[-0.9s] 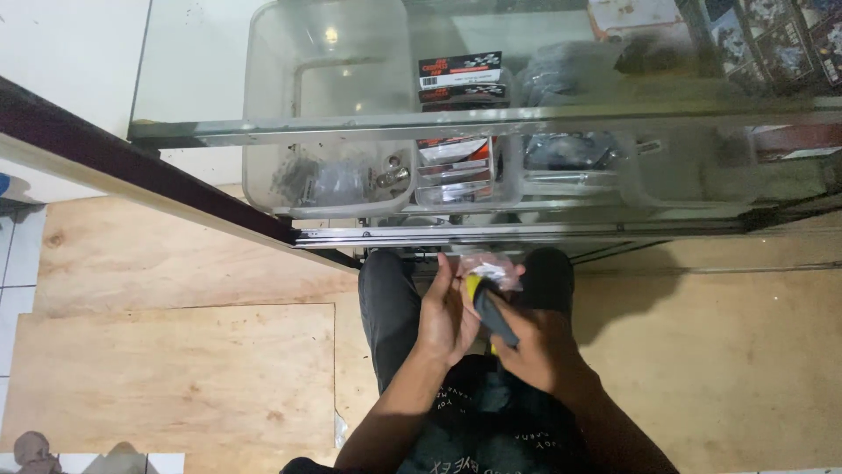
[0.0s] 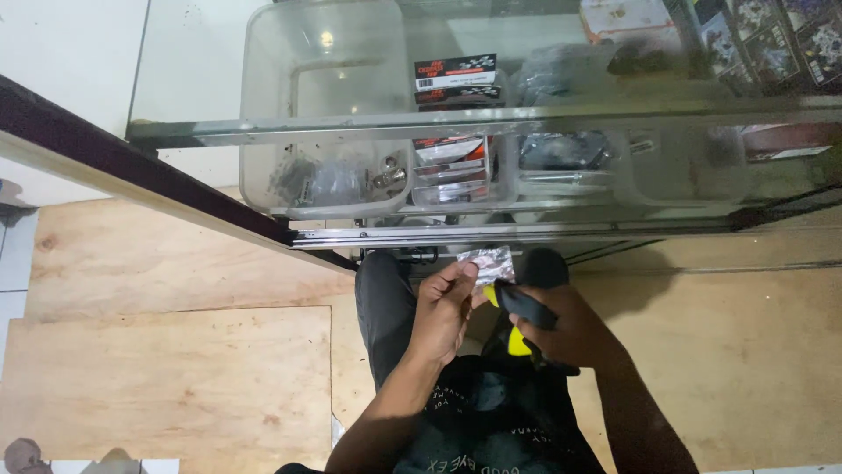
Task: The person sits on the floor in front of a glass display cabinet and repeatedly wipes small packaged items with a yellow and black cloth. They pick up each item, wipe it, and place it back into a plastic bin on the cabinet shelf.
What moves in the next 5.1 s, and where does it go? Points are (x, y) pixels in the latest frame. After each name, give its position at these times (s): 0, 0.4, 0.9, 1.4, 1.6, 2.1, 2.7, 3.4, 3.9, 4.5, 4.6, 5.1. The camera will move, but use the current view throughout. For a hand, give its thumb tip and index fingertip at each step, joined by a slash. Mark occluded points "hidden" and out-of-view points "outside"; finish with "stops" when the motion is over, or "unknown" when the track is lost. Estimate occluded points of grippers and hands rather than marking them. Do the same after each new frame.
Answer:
small clear plastic packet with metal parts: (488, 266) (484, 262) (481, 259) (482, 264) (487, 260) (483, 266) (477, 275) (483, 270) (486, 271) (482, 277) stops
yellow and black cloth: (521, 311) (554, 303) (505, 298) (531, 283) (494, 298) (499, 305) (513, 303) (528, 310) (540, 311) (524, 318) (525, 317) (504, 295)
left hand: (476, 264)/(485, 260) (469, 260)/(481, 257) (470, 267)/(482, 261) (467, 262)/(483, 252) (467, 275)/(481, 263) (463, 275)/(481, 273) (466, 267)/(487, 263) (464, 261)/(480, 262) (461, 265)/(477, 260) (506, 312)/(513, 283) (505, 316)/(514, 289) (494, 298)/(496, 268)
right hand: (520, 326)/(511, 308) (538, 301)/(543, 291) (484, 310)/(487, 301) (508, 303)/(527, 290) (484, 320)/(482, 288) (493, 324)/(485, 310) (514, 322)/(508, 289) (526, 327)/(527, 317) (535, 323)/(541, 305) (532, 340)/(508, 305) (531, 335)/(514, 319) (487, 310)/(498, 317)

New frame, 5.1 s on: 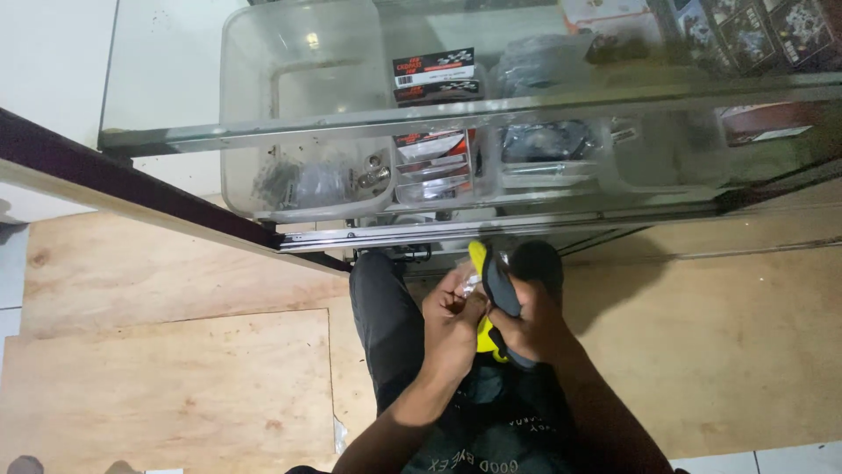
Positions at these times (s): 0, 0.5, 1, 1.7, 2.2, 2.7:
small clear plastic packet with metal parts: (468, 279) (471, 274) (474, 266) (525, 281) (547, 299) (634, 129)
yellow and black cloth: (496, 291) (513, 290) (521, 272) (556, 278) (570, 280) (651, 291)
left hand: (484, 294)/(486, 264) (477, 283)/(469, 256) (476, 285)/(469, 256) (511, 322)/(520, 268) (542, 317)/(562, 258) (620, 183)/(628, 174)
right hand: (479, 307)/(490, 313) (496, 309)/(500, 289) (498, 291)/(511, 282) (529, 301)/(536, 273) (551, 316)/(560, 283) (618, 300)/(641, 273)

